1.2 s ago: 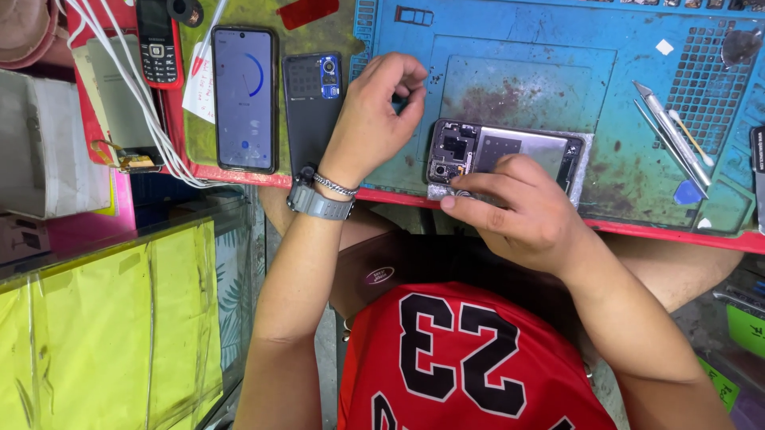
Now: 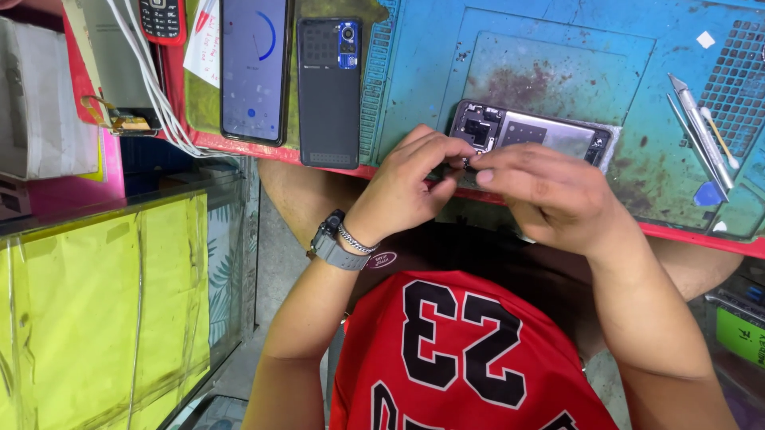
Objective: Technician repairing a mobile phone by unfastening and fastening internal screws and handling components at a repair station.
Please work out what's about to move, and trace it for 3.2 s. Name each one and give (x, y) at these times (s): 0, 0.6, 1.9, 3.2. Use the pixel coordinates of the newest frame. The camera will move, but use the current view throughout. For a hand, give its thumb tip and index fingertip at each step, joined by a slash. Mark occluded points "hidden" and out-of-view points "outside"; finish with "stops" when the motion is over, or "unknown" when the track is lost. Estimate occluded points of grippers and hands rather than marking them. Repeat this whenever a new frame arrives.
small precision screwdriver: (475, 167) (494, 168) (473, 176) (470, 168)
left hand: (458, 174)/(472, 156) (461, 174)/(479, 153) (442, 100)/(444, 88) (452, 149)/(451, 147)
right hand: (492, 178)/(473, 182) (501, 177)/(516, 161) (466, 199)/(456, 190) (475, 173)/(464, 180)

